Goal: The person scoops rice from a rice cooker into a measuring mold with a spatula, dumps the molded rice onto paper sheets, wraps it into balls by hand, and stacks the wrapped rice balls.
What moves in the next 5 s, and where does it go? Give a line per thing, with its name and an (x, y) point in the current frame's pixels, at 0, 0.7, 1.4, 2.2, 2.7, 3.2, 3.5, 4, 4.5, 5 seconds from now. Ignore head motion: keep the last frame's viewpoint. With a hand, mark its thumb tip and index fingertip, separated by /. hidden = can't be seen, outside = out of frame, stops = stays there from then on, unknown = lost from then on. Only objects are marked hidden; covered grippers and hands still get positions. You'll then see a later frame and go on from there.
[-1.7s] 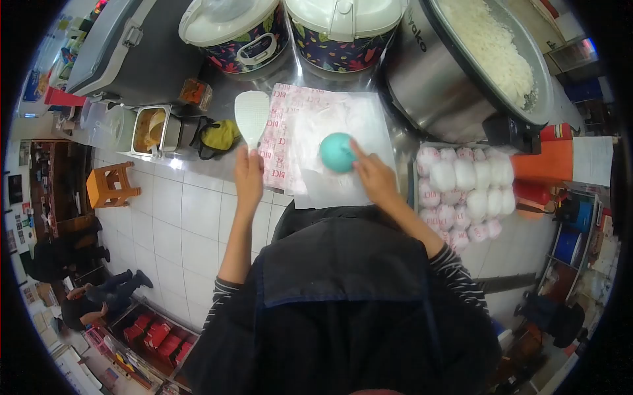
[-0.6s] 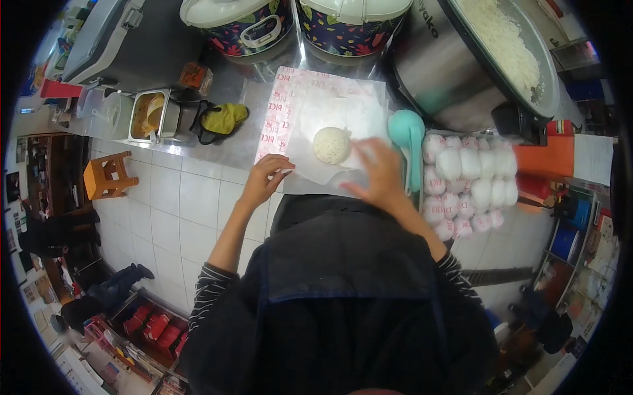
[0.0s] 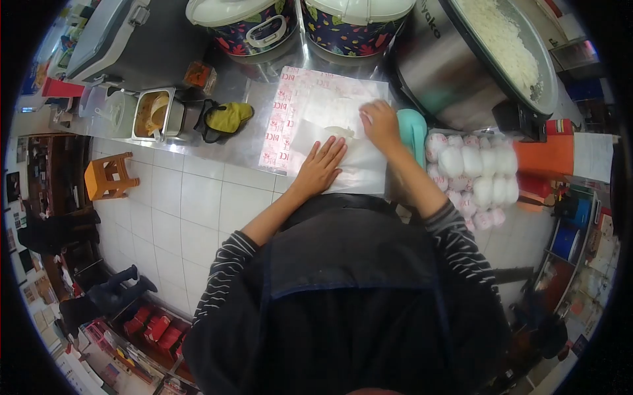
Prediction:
rice ball in white paper wrapper: (338, 140) (335, 145) (339, 139) (338, 139) (337, 135) (336, 133) (333, 124) (377, 128) (473, 204) hidden
gray cooler lid: (102, 36) (102, 36) (102, 36) (102, 36) (102, 36) (102, 36) (102, 36) (102, 36) (102, 36) outside
left hand: (340, 170)/(346, 146) (327, 139)/(339, 121) (316, 148)/(319, 138) (319, 145)/(322, 139) (329, 131)/(326, 130) (327, 132)/(328, 126) (327, 130)/(322, 116) (319, 130)/(315, 117) (345, 156)/(343, 117) (117, 38)/(92, 19)
right hand: (362, 116)/(364, 111) (345, 151)/(342, 149) (361, 148)/(365, 143) (357, 148)/(356, 139) (345, 137)/(349, 136) (344, 136)/(341, 125) (331, 137)/(333, 133) (375, 130)/(382, 127) (468, 206)/(480, 211) (378, 152)/(390, 141)

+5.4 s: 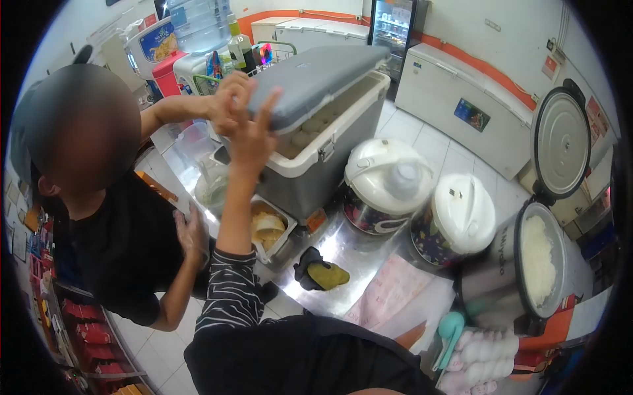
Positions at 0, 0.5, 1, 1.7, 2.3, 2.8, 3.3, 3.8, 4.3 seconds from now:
teal rice mold scoop: (450, 333) (450, 333) (450, 333) (450, 326) (463, 330) (560, 243) (529, 255) (533, 282) (561, 259)
white rice spatula: hidden hidden hidden hidden hidden (469, 291) (443, 286) (451, 274) (559, 260)
rice ball in white paper wrapper: (420, 314) (423, 308) (416, 307) (416, 310) (450, 320) stops
gray cooler lid: (312, 81) (232, 40) (258, 57) stops
left hand: (287, 131)/(286, 91) (251, 85)/(222, 68) (354, 184)/(348, 164) (399, 291)/(396, 282) (441, 363)/(451, 343) (465, 316)/(465, 308) (438, 308)/(433, 305) (443, 294)/(439, 294) (549, 260)/(542, 273)
right hand: (408, 314)/(419, 306) (401, 300)/(413, 291) (401, 319)/(402, 297) (444, 341)/(462, 332) (458, 350)/(469, 339) (569, 255)/(573, 251) (539, 259)/(540, 260) (544, 290)/(544, 285) (558, 277)/(552, 279)

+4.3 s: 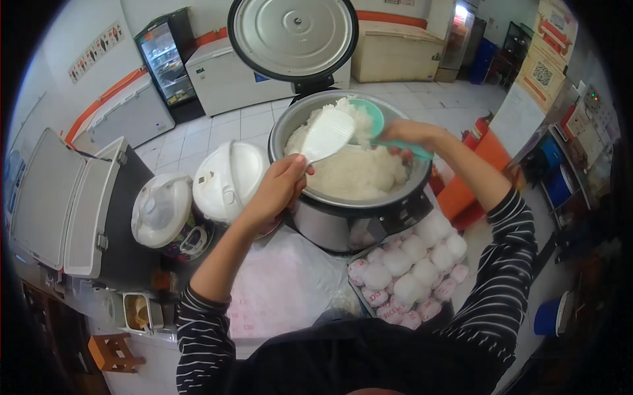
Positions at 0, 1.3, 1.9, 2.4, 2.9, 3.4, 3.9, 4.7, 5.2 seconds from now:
teal rice mold scoop: (370, 122) (420, 141) (323, 267) (314, 266) (283, 294) (330, 276) stops
rice ball in white paper wrapper: (289, 278) (289, 278) (283, 289) (280, 293) (274, 295) (274, 300) (273, 311) (272, 309) (271, 315)
left hand: (300, 155)/(309, 175) (324, 125)/(316, 105) (270, 314)/(263, 309) (268, 312)/(251, 306) (256, 316)/(251, 320) (268, 334)/(269, 337) (248, 346)/(254, 348) (266, 323)/(263, 310) (260, 331)/(260, 325)
right hand: (382, 142)/(380, 149) (422, 174)/(409, 175) (323, 290)/(320, 288) (315, 288)/(309, 281) (294, 304)/(280, 294) (303, 324)/(290, 308) (298, 307)/(307, 307) (268, 293)/(262, 286) (294, 324)/(287, 320)

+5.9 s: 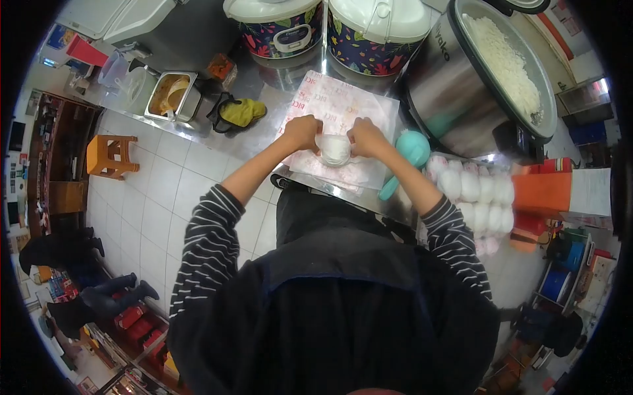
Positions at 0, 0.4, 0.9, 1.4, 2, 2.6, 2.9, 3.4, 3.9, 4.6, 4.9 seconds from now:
rice ball in white paper wrapper: (334, 149) (334, 155) (335, 148) (341, 143) (338, 140) (444, 214) stops
stack of pink-printed rice papers: (338, 120) (338, 120) (338, 120) (338, 120) (338, 120) (338, 120) (338, 120) (353, 131) (342, 128) (313, 82) (339, 133)
left hand: (315, 153)/(315, 134) (317, 160)/(318, 156) (324, 145)/(316, 148) (331, 144)/(332, 140) (331, 142)/(332, 133) (310, 143)/(281, 120) (314, 142)/(295, 118) (307, 136)/(282, 121) (307, 112)/(301, 121) (245, 61)/(272, 57) (297, 118)/(295, 120)
right hand: (353, 148)/(356, 141) (350, 165)/(350, 155) (347, 145)/(354, 149) (347, 155)/(346, 146) (338, 152)/(350, 135) (449, 217)/(454, 219) (449, 221)/(456, 224) (327, 169)/(330, 147) (338, 155)/(341, 146) (326, 160)/(337, 138) (325, 164)/(335, 145)

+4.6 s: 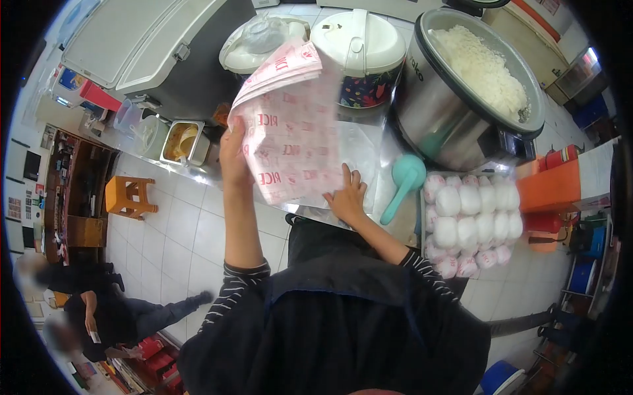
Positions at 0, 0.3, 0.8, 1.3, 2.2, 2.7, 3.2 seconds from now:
stack of pink-printed rice papers: (289, 128) (339, 167) (340, 164) (342, 153) stops
left hand: (234, 117)/(257, 110) (296, 158)/(295, 159) (290, 170)/(286, 164) (236, 269)/(254, 259) (210, 287)/(229, 283) (203, 278)/(222, 270) (170, 243)/(177, 241)
right hand: (326, 194)/(335, 172) (327, 198)/(334, 179) (294, 197)/(299, 172) (296, 182)/(303, 160) (298, 182)/(303, 159) (293, 182)/(299, 160) (179, 224)/(188, 220)

